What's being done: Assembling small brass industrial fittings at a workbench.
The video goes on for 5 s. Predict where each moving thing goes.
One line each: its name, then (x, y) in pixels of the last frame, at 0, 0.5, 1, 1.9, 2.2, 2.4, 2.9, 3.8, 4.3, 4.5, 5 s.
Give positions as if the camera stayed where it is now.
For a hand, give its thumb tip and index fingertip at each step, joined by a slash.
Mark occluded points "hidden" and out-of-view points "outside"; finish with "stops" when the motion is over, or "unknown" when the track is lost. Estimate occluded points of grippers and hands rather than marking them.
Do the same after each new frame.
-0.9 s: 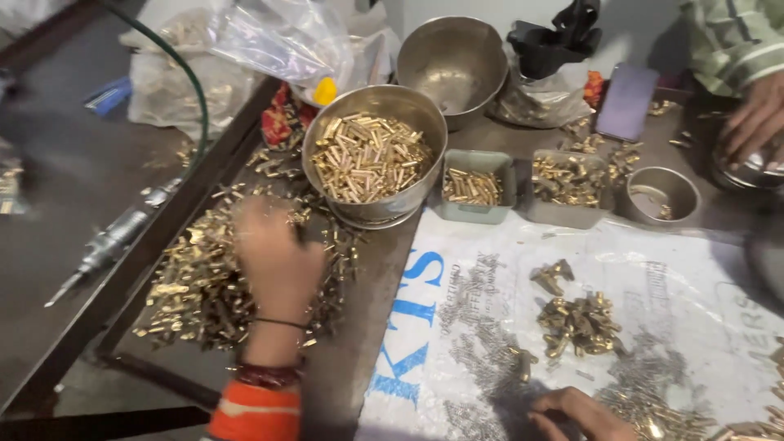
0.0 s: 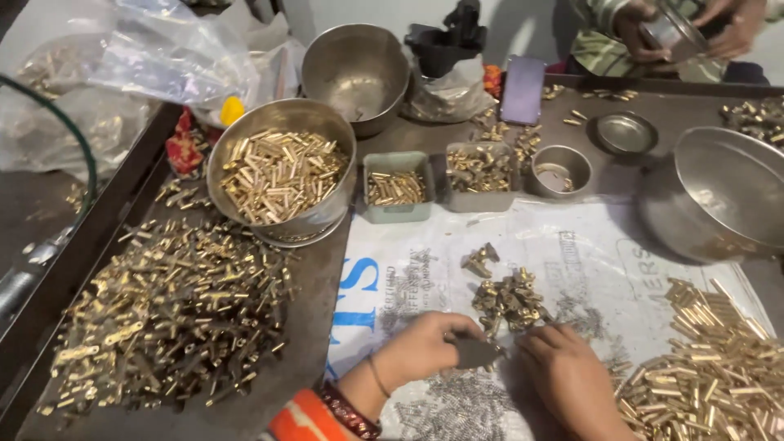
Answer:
small brass lever fitting: (492, 354) (473, 361) (467, 371) (466, 369) (460, 367) (474, 375) (465, 375) (450, 375) (442, 377) (447, 377) (453, 391)
small brass pin: hidden hidden hidden (610, 315) (491, 363) (490, 366) hidden hidden hidden hidden hidden
left hand: (469, 358)/(478, 350) (481, 390)/(489, 359) (468, 394)/(478, 371) (470, 391)/(486, 370) (460, 388)/(475, 371) (477, 399)/(484, 383) (490, 403)/(495, 406) (452, 341)/(464, 380) (445, 342)/(457, 380) (448, 347)/(459, 385) (456, 363)/(465, 399)
right hand: (529, 358)/(521, 338) (497, 381)/(497, 363) (483, 376)/(490, 368) (624, 310)/(620, 302) (496, 374)/(488, 359) (503, 368)/(494, 357) (488, 397)/(496, 382) (571, 354)/(553, 347) (551, 404)/(539, 405) (561, 350)/(547, 349) (523, 391)/(511, 362)

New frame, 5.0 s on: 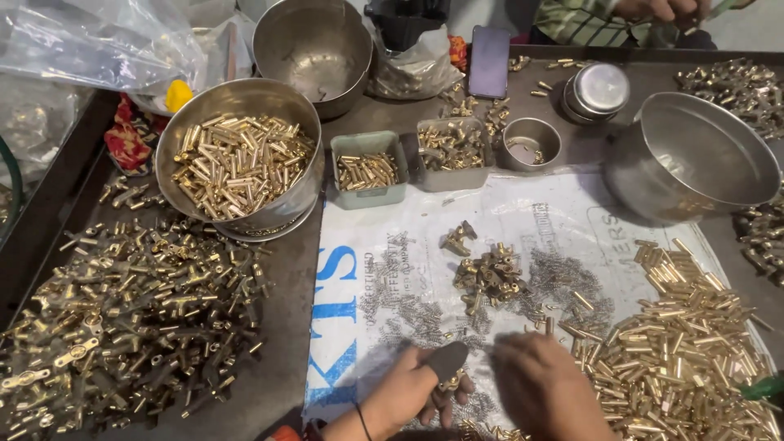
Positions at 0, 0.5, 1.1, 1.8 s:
small brass lever fitting: (451, 381) (462, 375) (448, 364) hidden
left hand: (452, 352)/(463, 387) (460, 347)/(473, 388) (439, 333)/(453, 353) (449, 349)/(460, 365)
right hand: (517, 372)/(504, 345) (549, 308)/(551, 299) (470, 372)/(467, 355) (471, 385)/(470, 366)

